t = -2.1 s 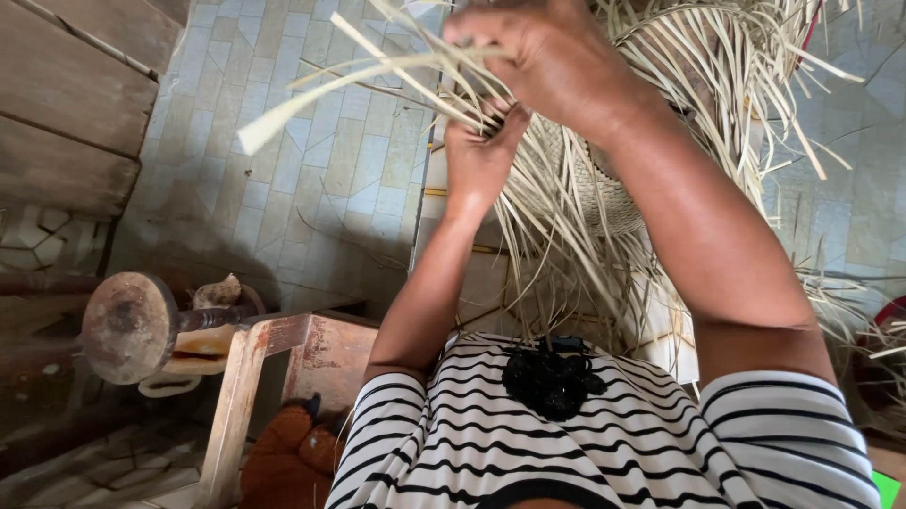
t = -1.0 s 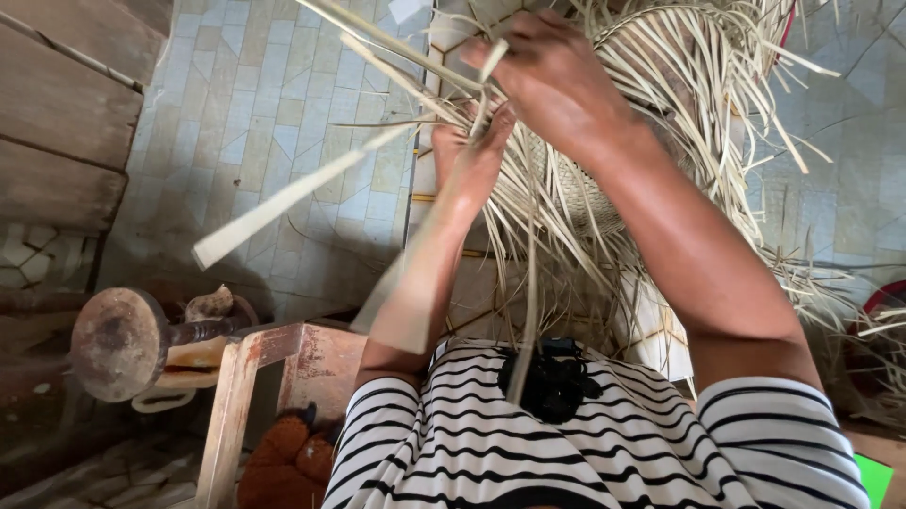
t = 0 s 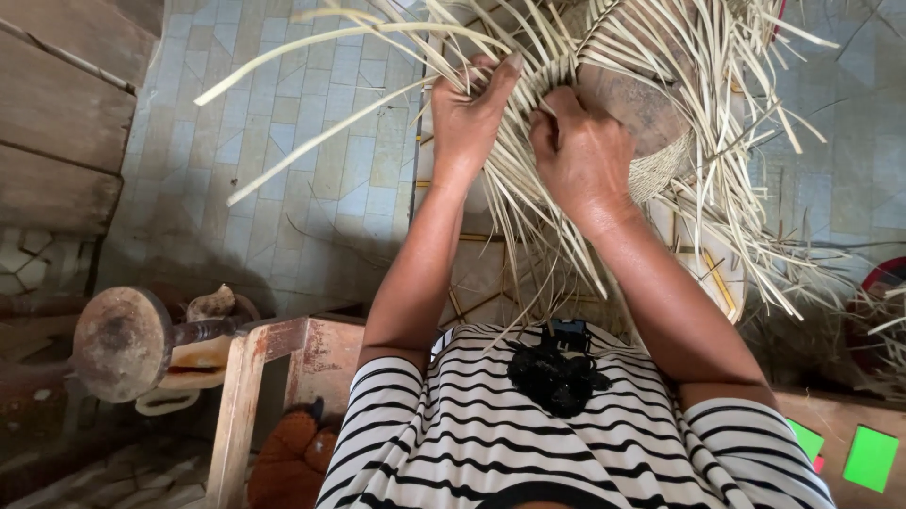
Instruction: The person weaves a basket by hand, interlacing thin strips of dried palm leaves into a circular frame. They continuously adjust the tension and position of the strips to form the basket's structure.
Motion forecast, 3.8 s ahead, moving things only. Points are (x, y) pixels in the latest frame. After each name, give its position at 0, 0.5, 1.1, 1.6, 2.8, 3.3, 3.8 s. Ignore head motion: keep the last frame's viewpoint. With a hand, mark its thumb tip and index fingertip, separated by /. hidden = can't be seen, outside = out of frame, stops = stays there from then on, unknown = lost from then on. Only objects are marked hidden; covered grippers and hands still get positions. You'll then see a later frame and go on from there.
woven palm-leaf basket on wooden form: (609, 102) (602, 107) (599, 115) (591, 107) (581, 118) stops
left hand: (519, 64)/(521, 80) (528, 67)/(509, 60) (504, 93)/(403, 68) (610, 295)/(626, 208) (679, 288)/(711, 279) (688, 268)/(717, 269) (697, 362)/(717, 325)
right hand: (554, 109)/(545, 110) (630, 208)/(610, 208) (653, 271)/(636, 257) (635, 268)/(629, 252) (746, 294)/(728, 291) (734, 268)/(710, 277) (873, 216)/(838, 211)

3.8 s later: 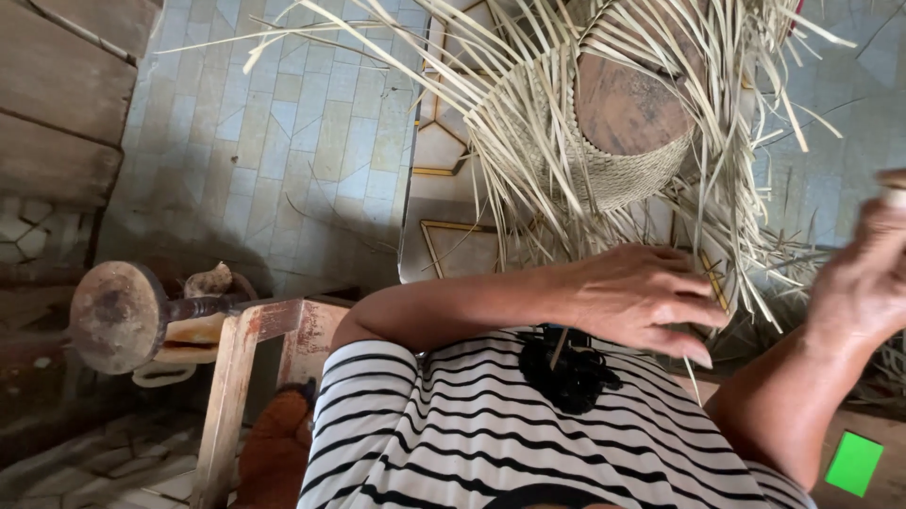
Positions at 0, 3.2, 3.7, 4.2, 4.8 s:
woven palm-leaf basket on wooden form: (602, 106) (599, 122) (603, 122) (598, 124) (553, 144)
left hand: (699, 356)/(722, 319) (469, 127)/(476, 121) (466, 127)/(476, 128) (467, 131)/(470, 128) (467, 135)/(467, 118)

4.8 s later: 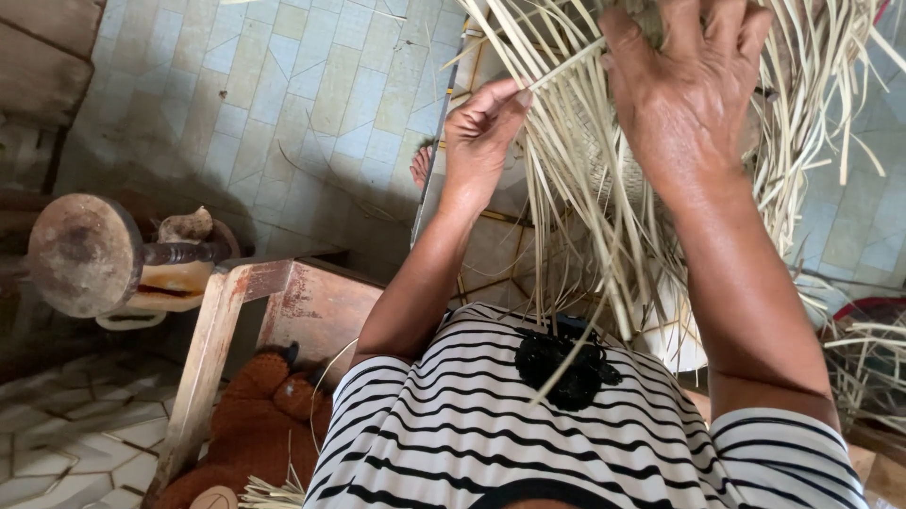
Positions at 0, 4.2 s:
woven palm-leaf basket on wooden form: (623, 127) (767, 125)
left hand: (527, 102)/(529, 81) (431, 153)/(445, 151)

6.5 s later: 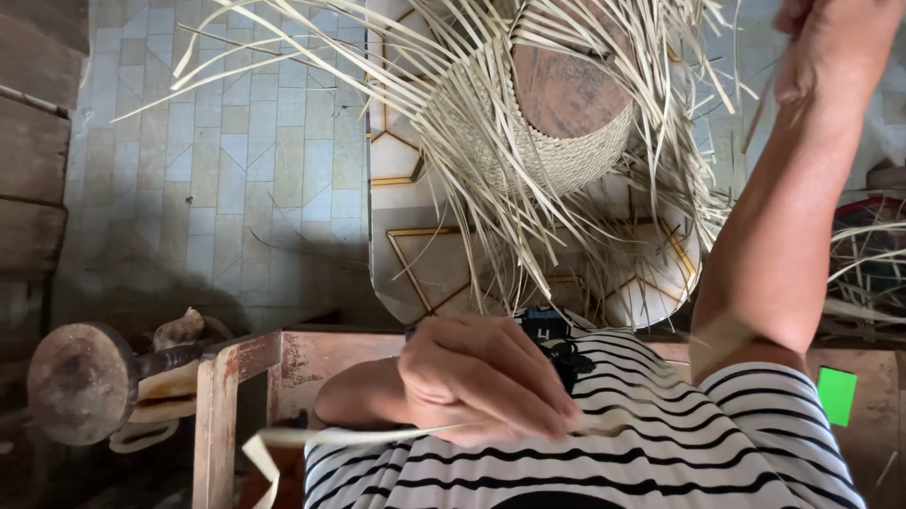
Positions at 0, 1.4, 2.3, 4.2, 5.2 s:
woven palm-leaf basket on wooden form: (545, 99) (526, 121) (513, 134) (538, 102) (529, 151)
loose dried palm strip: (403, 434) outside stops
left hand: (546, 442)/(551, 426) (419, 150)/(430, 149) (421, 122)/(422, 133) unknown
right hand: outside/(851, 1) (508, 41)/(502, 56) (497, 48)/(494, 67) outside (465, 77)/(473, 97)

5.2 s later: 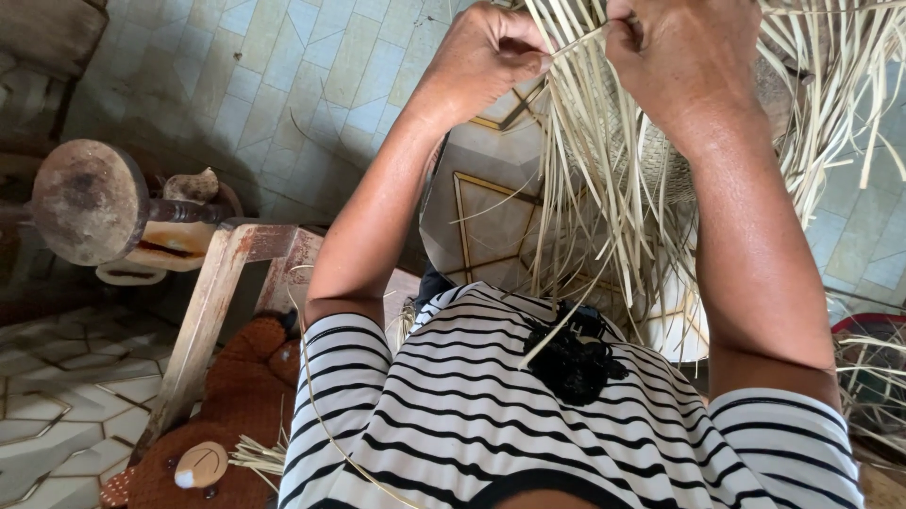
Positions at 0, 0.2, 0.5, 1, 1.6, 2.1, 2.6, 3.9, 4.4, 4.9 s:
woven palm-leaf basket on wooden form: (658, 134) (655, 136) (655, 136) (662, 139) (668, 124) (707, 106) (750, 92) (742, 74) (760, 73) (769, 78)
left hand: (554, 60)/(559, 60) (550, 63)/(555, 65) (552, 62)/(556, 66) (550, 63)/(566, 61) (538, 66)/(549, 53) (558, 72)/(564, 52) (593, 58)/(594, 69) (585, 58)/(594, 47) (586, 60)/(596, 45) (587, 63)/(603, 62)
right hand: (626, 24)/(626, 50) (628, 26)/(624, 47) (623, 27)/(617, 43) (597, 21)/(592, 44) (599, 25)/(595, 41) unknown

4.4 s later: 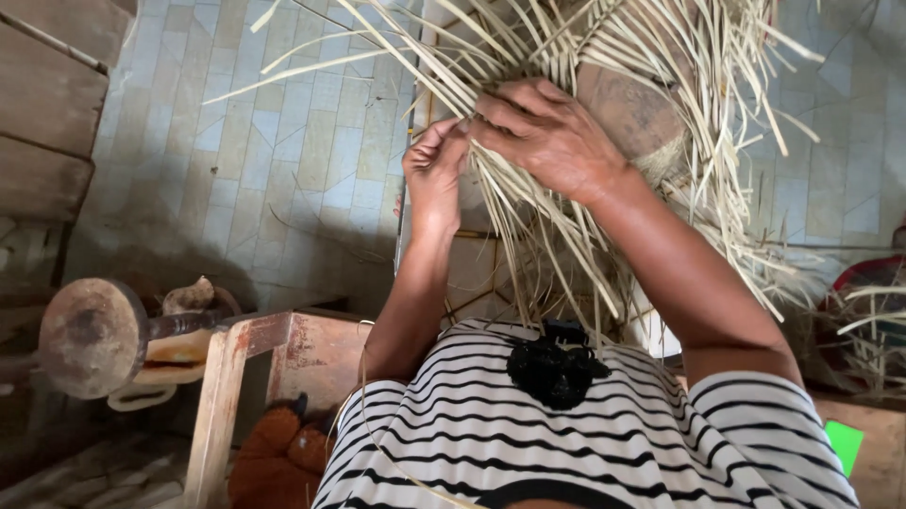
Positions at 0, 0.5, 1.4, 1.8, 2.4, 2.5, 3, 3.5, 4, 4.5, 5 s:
woven palm-leaf basket on wooden form: (609, 110) (613, 115) (601, 129) (600, 127) (601, 125) (603, 123) (606, 124) (602, 131) stops
right hand: (518, 136)/(470, 120) (463, 118)/(462, 104) (471, 124)/(461, 126) (488, 134)/(462, 138) (489, 147)/(457, 134) (488, 154)/(463, 136) (480, 151)/(463, 137) (473, 128)/(463, 123) (468, 123)/(466, 124) (474, 133)/(470, 129) (475, 116)/(479, 120)

